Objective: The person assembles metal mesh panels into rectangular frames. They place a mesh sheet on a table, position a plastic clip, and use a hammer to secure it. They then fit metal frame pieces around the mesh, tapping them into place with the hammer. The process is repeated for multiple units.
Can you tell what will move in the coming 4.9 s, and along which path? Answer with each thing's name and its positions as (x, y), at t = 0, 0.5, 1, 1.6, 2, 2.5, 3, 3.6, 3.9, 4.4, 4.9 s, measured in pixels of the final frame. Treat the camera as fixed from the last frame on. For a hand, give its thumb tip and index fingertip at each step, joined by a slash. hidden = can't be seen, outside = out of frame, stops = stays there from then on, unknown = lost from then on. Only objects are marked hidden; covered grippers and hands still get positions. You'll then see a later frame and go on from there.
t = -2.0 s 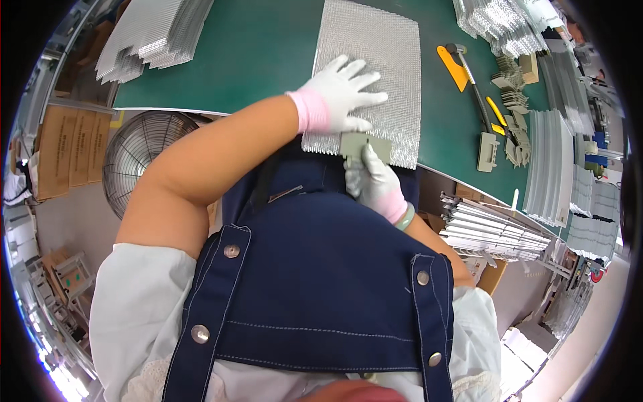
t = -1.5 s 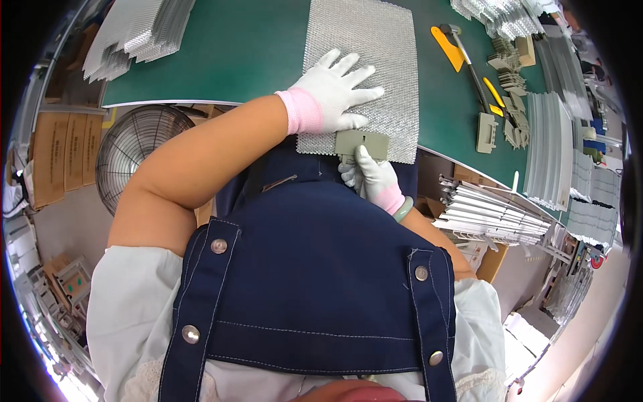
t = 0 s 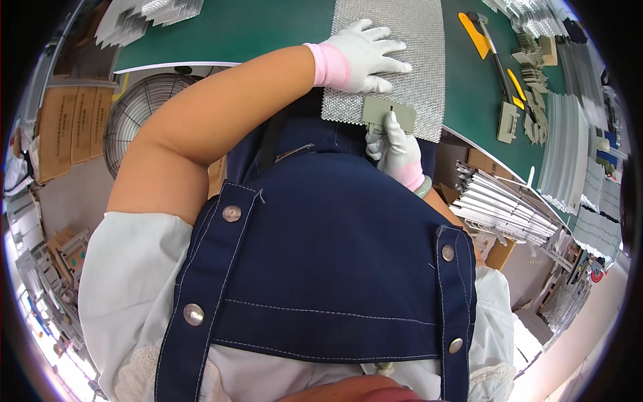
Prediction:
silver metal mesh sheet: (390, 42) (389, 38) (388, 42) (374, 28) (372, 31) (373, 28) (373, 23) (389, 18) stops
grey-green plastic clip: (389, 114) (390, 109) (390, 109) (358, 74) (351, 73) (346, 70) (346, 68) (390, 78) stops
yellow plastic scraper: (476, 37) (476, 37) (476, 37) (453, 37) (441, 12) (354, 36) (351, 38) (461, 56) (465, 60) stops
grey-green plastic clip: (507, 123) (507, 123) (507, 123) (507, 123) (507, 123) (507, 123) (507, 123) (507, 123) (497, 115) (499, 126) (499, 150)
left hand: (384, 86)/(408, 66) (384, 80)/(406, 62) (384, 79)/(408, 56) (340, 93)/(360, 46) (355, 102)/(336, 33) (346, 90)/(319, 31) (343, 90)/(322, 31) (361, 99)/(352, 46) (366, 89)/(378, 41) (365, 88)/(376, 43) (363, 83)/(374, 39)
right hand: (391, 112)/(375, 116) (393, 107)/(380, 112) (388, 141)/(379, 150) (447, 35)/(455, 22) (445, 6)/(445, 3) (371, 26)/(360, 11) (364, 31)/(356, 18) (459, 85)/(479, 69) (485, 118)/(507, 113) (485, 133)/(504, 130) (505, 145)/(505, 137)

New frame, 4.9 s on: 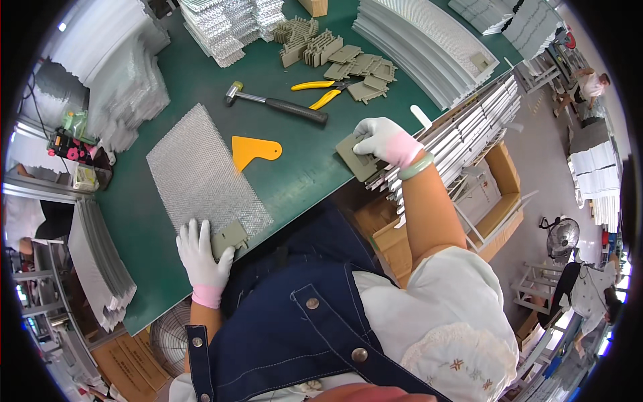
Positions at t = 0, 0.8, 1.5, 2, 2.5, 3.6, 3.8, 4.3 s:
yellow plastic scraper: (252, 151) (252, 151) (252, 151) (252, 151) (240, 149) (298, 143) stops
bendable metal frame strip: hidden hidden (293, 255) (272, 310) (257, 291) (278, 291) (269, 297) (269, 296)
left hand: (230, 249)/(203, 223) (224, 247)/(201, 222) (121, 306)/(154, 293) (213, 287)/(201, 272) (200, 280)/(193, 278) (225, 291)/(232, 288) (214, 293)/(223, 289) (215, 293)/(222, 285)
right hand: (357, 145)/(357, 132) (423, 170)/(426, 177) (392, 176)/(379, 176) (287, 249)/(276, 221) (251, 157)/(243, 141) (291, 231)/(296, 219) (287, 239)/(291, 237) (291, 256)/(295, 254)

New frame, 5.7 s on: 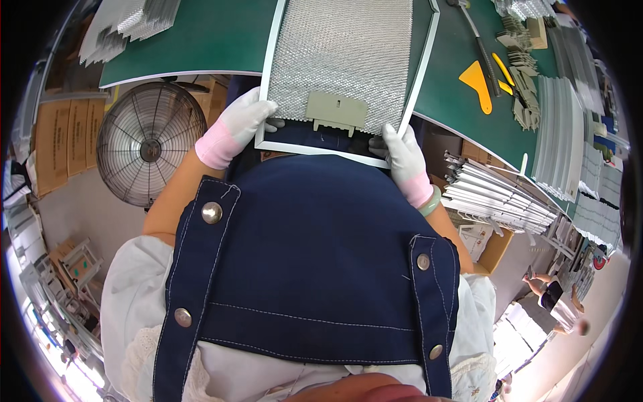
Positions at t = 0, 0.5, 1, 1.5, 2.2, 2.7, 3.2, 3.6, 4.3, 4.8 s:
silver metal mesh sheet: (345, 48) (346, 52) (341, 60) (339, 59) (343, 64) (344, 68) (347, 71) (349, 67) stops
grey-green plastic clip: (337, 110) (334, 115) (330, 122) (321, 123) (334, 127) (330, 132) (332, 135) (335, 128) (331, 132) (338, 125)
bendable metal frame strip: (325, 152) (334, 135) (333, 135) (330, 136) (335, 139) (333, 143) (334, 145) (337, 140) (336, 142) (340, 135)
left hand: (273, 101)/(283, 99) (284, 82)/(292, 77) (288, 78)/(295, 79) (292, 86)/(301, 83) (298, 121)/(305, 105) (295, 92)/(305, 90) (303, 96)/(309, 91) (299, 89)/(305, 86) (306, 114)/(309, 84) (305, 92)/(312, 88)
right hand: (386, 125)/(382, 123) (396, 118)/(390, 110) (386, 111)/(378, 107) (377, 120)/(362, 121) (394, 116)/(386, 111) (391, 133)/(380, 134) (382, 142)/(374, 142) (396, 121)/(384, 126) (386, 133)/(376, 133) (396, 118)/(389, 113)

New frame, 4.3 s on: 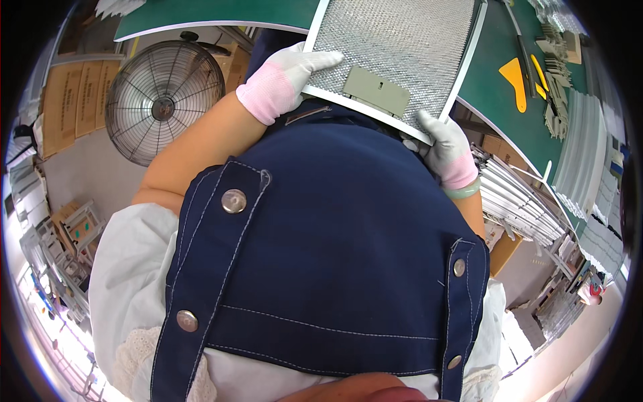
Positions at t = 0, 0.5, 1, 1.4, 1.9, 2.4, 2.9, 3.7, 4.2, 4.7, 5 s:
silver metal mesh sheet: (398, 32) (400, 33) (398, 26) (397, 21) outside outside outside (409, 77) (417, 79) (402, 71) (400, 76)
grey-green plastic clip: (377, 92) (382, 89) (372, 98) (372, 103) (377, 116) (379, 123) (484, 136) (535, 196) (531, 190) (524, 188) (527, 198)
bendable metal frame strip: (369, 112) (372, 106) (359, 115) (360, 124) (361, 138) (367, 144) (476, 152) (537, 216) (532, 213) (526, 212) (527, 217)
left hand: (342, 77)/(346, 48) (341, 56)/(348, 54) (334, 52)/(338, 55) (341, 22)/(337, 31) outside outside outside (514, 58)/(484, 18) (504, 49)/(478, 9) outside outside
right hand: (422, 111)/(410, 109) (433, 97)/(426, 91) (452, 101)/(437, 94) (446, 100)/(432, 86) (457, 120)/(458, 85) (462, 121)/(464, 86) (570, 73)/(554, 81) (553, 84)/(562, 96) (536, 74)/(549, 80) (525, 70)/(535, 73) (490, 25)/(495, 29)

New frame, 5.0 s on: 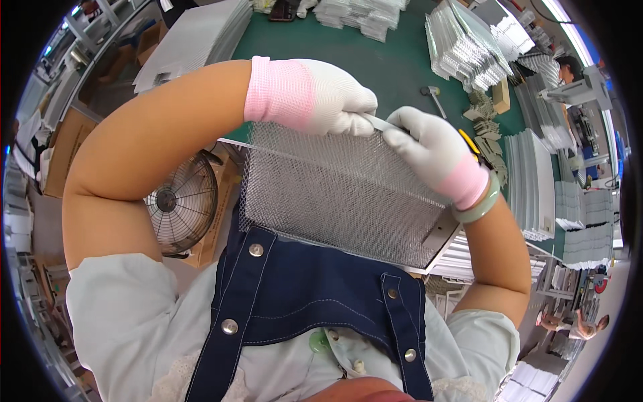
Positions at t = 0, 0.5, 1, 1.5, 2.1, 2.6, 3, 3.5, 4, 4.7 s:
silver metal mesh sheet: (342, 184) (340, 182) (341, 182) (380, 170) (315, 160) (302, 183) (301, 186) (305, 192) (301, 187) (310, 181)
grey-green plastic clip: (439, 232) (433, 233) (431, 232) (435, 250) (210, 190) (202, 198) (209, 204) (210, 204) (208, 203) (210, 186)
bendable metal frame strip: (444, 244) (439, 245) (436, 246) (440, 257) (199, 208) (189, 209) (195, 214) (195, 212) (195, 212) (195, 194)
left hand: (361, 130)/(349, 114) (331, 113)/(318, 103) (318, 104)/(310, 97) (295, 202)/(278, 191) (323, 96)/(313, 76) (328, 135)/(309, 124) (326, 125)/(311, 114) (331, 138)/(321, 124) (327, 137)/(317, 123) (378, 133)/(360, 128)
right hand: (388, 137)/(396, 136) (375, 126)/(389, 126) (358, 120)/(375, 123) (420, 129)/(423, 140) (371, 235)/(363, 234) (359, 117)/(382, 116) (362, 124)/(379, 118) (374, 139)/(389, 136) (397, 141)/(411, 141) (430, 147)/(427, 133)

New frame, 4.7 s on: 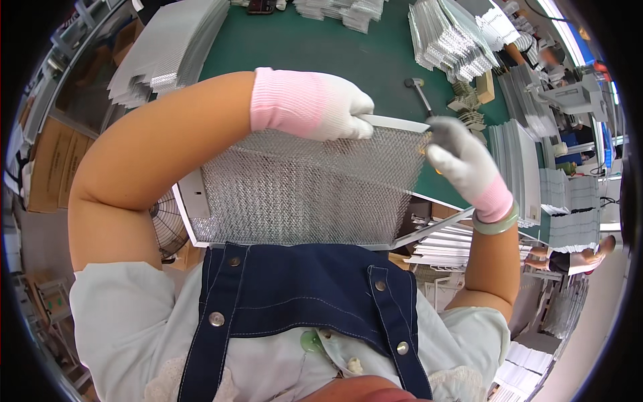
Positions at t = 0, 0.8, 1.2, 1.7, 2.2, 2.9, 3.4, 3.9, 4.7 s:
silver metal mesh sheet: (298, 184) (323, 131) (408, 71) (424, 106) (421, 78) (403, 71) (401, 70) (398, 54) (390, 47)
grey-green plastic clip: (195, 194) (204, 175) (347, 122) (355, 129) (354, 127) (349, 120) (350, 120) (368, 105) (360, 106)
bendable metal frame strip: (180, 204) (196, 184) (339, 128) (351, 133) (349, 132) (344, 127) (343, 125) (364, 111) (356, 113)
left hand: (368, 133)/(349, 127) (343, 68)/(328, 57) (340, 79)/(347, 64) (314, 120)/(316, 114) (322, 116)/(322, 107) (405, 4)/(386, 5) (389, 4)/outside outside outside
right hand: (421, 147)/(417, 131) (485, 217)/(503, 182) (412, 119)/(415, 101) (384, 152)/(385, 135) (379, 142)/(379, 131) (382, 143)/(386, 119) (375, 140)/(377, 127) (474, 52)/(488, 71) (465, 36)/(467, 6)

